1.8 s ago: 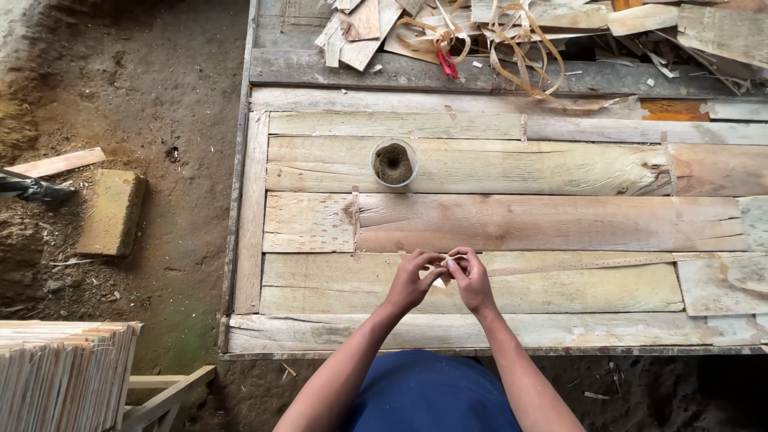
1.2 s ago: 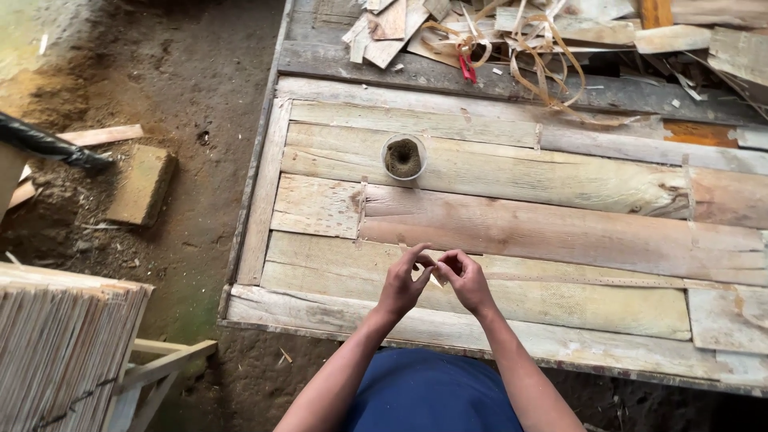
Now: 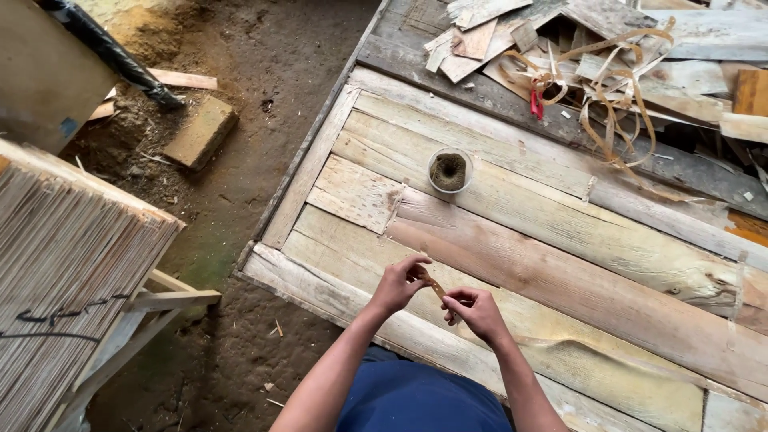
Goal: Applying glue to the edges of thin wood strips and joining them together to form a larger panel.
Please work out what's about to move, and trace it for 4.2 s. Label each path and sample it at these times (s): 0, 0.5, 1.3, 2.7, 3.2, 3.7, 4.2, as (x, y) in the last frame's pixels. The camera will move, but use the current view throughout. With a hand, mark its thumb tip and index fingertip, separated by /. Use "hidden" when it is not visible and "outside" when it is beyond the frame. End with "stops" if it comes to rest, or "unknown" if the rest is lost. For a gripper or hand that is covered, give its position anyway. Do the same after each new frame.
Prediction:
long perforated brown paper tape strip: (564, 342) (559, 355) (372, 240) (386, 265) (372, 252) (370, 241) (393, 238)
left hand: (432, 283)/(431, 261) (417, 250)/(408, 224) (346, 220)/(334, 198) (291, 94)/(286, 76) (284, 16)/outside (266, 10)/outside (326, 190)/(343, 171)
right hand: (444, 300)/(441, 298) (448, 298)/(446, 292) (452, 196)/(472, 200) (345, 225)/(342, 226) (347, 210)/(344, 214) (348, 199)/(345, 204) (348, 182)/(345, 186)

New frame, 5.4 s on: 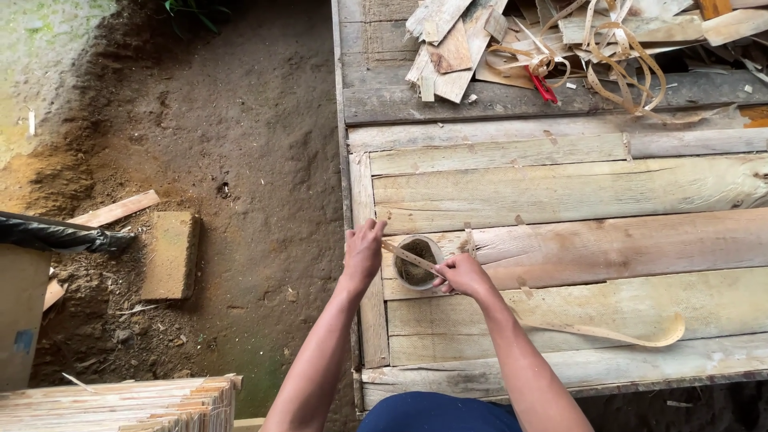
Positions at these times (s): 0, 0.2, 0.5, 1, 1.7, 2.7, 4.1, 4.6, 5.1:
long perforated brown paper tape strip: (528, 323) (530, 322) (523, 319) (510, 307) (554, 322) (595, 299) (598, 283) (613, 290) (624, 298)
clear plastic cup with brown sponge: (418, 262) (418, 262) (418, 262) (418, 262) (418, 262) (418, 262) (418, 262) (412, 261) (486, 198)
left hand: (375, 243)/(386, 228) (368, 242)/(379, 221) (418, 294)/(423, 258) (426, 298)/(420, 255) (433, 292)/(419, 250) (438, 284)/(413, 253) (432, 293)/(408, 253) (419, 289)/(427, 252) (522, 216)/(525, 215)
right hand: (436, 269)/(433, 276) (435, 268)/(433, 275) (427, 265)/(425, 277) (432, 266)/(429, 278) (475, 288)/(471, 293) (631, 303)/(627, 309) (456, 272)/(457, 269) (636, 298)/(629, 297) (642, 302)/(633, 293)

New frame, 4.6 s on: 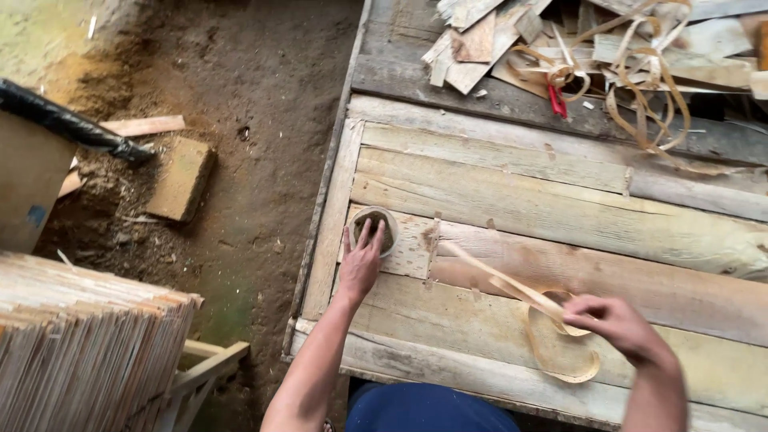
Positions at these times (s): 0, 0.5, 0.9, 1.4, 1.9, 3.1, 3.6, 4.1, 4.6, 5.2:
long perforated brown paper tape strip: (546, 306) (544, 311) (544, 292) (500, 280) (485, 273) (427, 265) stops
clear plastic cup with brown sponge: (372, 232) (460, 191) stops
left hand: (369, 258)/(384, 224) (483, 213)/(488, 215) (443, 209)/(446, 191) (362, 158)/(362, 134) (351, 135)/(343, 117) (363, 112)/(354, 108) (353, 122)/(360, 118) (360, 139)/(362, 111) stops
right hand: (564, 319)/(559, 317) (557, 318)/(555, 309) (449, 305)/(449, 303) (382, 280)/(383, 279) (344, 253)/(349, 247) (329, 200)/(336, 201) (328, 202)/(336, 203) (328, 206)/(335, 208) (350, 213)/(356, 216) (359, 252)/(367, 243)

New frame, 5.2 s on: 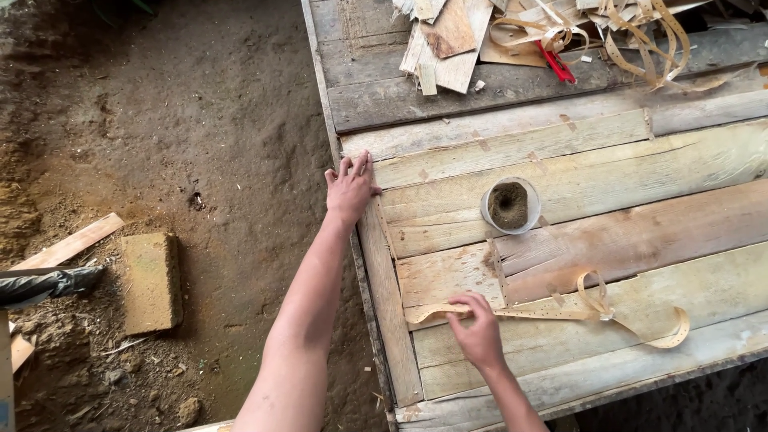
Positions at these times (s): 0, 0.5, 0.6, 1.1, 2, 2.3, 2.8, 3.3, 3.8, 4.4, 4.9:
long perforated brown paper tape strip: (534, 316) (526, 328) (521, 336) (510, 351) (511, 355) (512, 357) (510, 358) (512, 360) (508, 357) (507, 361) (506, 366)
left hand: (381, 187)/(369, 154) (382, 185)/(370, 154) (382, 185)/(370, 155) (378, 183)/(370, 155) (374, 203)/(376, 179) (380, 210)/(378, 189) (375, 231)/(381, 201) (407, 270)/(382, 213) (392, 283)/(391, 240) (408, 317)/(391, 261) (423, 343)/(398, 287)
right hand: (445, 318)/(447, 304) (435, 345)/(435, 332) (432, 362)/(437, 341) (426, 366)/(436, 359) (425, 366)/(433, 357) (423, 367)/(431, 357) (420, 369)/(426, 360) (417, 367)/(423, 360) (416, 369)/(424, 358) (414, 375)/(423, 358) (412, 377)/(423, 356)

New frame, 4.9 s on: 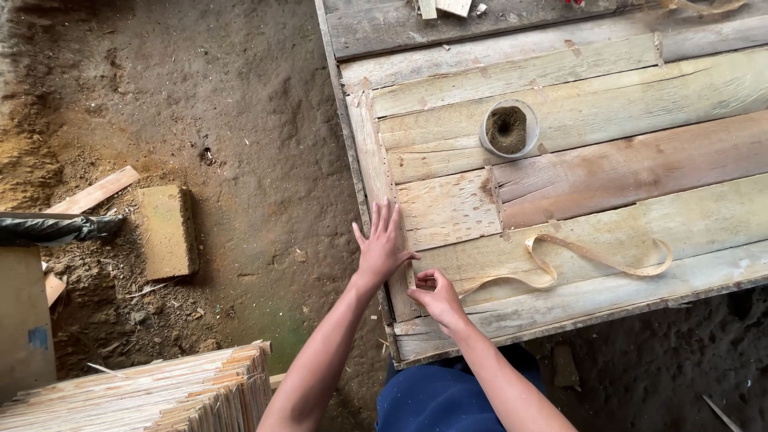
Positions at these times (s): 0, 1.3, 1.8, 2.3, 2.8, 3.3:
long perforated brown paper tape strip: (498, 278) (497, 289) (499, 300) (505, 314) (502, 307) (497, 297)
left hand: (419, 258)/(396, 207) (429, 320)/(407, 292) (429, 330)/(409, 302) (422, 331)/(401, 307) (418, 329)/(397, 308) (415, 335)/(407, 317)
right hand: (409, 291)/(420, 276) (419, 279)/(423, 276) (421, 279)/(424, 275) (424, 276)/(426, 273) (421, 275)/(424, 276) (419, 280)/(424, 282)

